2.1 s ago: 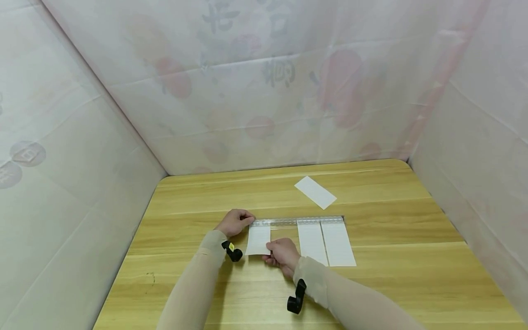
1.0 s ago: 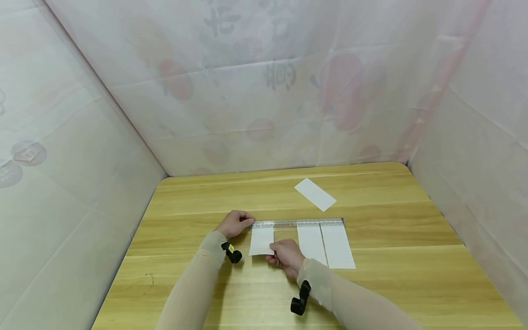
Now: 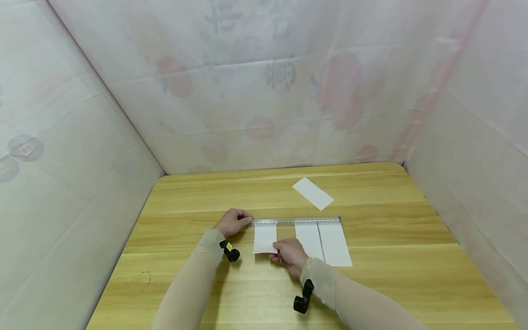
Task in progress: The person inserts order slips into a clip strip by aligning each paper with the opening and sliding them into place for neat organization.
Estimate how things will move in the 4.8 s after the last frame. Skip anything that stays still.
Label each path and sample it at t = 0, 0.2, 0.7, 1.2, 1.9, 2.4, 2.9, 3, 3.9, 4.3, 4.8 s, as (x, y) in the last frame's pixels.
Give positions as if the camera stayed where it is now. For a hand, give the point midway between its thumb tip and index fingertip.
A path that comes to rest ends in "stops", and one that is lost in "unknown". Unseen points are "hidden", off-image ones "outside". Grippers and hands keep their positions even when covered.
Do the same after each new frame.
white paper order slip: (266, 237) (266, 237) (267, 238) (268, 237) (270, 237) (272, 235) (273, 235) stops

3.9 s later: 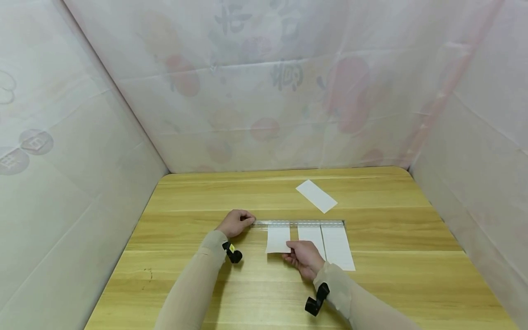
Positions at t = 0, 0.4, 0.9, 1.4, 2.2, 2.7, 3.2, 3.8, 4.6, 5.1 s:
right hand: (293, 247) (291, 247) (293, 247) (294, 246) (296, 246) (298, 245) (299, 245) (304, 253) (288, 261) (289, 260)

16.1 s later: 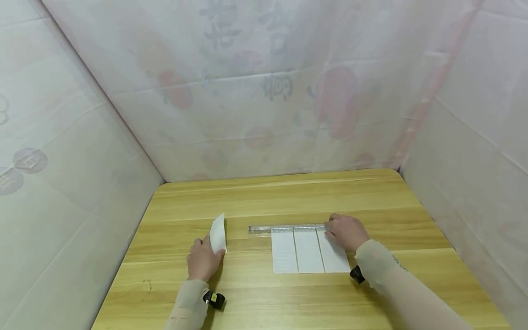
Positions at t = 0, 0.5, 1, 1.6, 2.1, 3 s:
white paper order slip: (218, 235) (217, 236) (215, 234) (216, 238) (228, 232) hidden
left hand: (222, 244) (220, 243) (219, 240) (219, 243) (233, 238) unknown

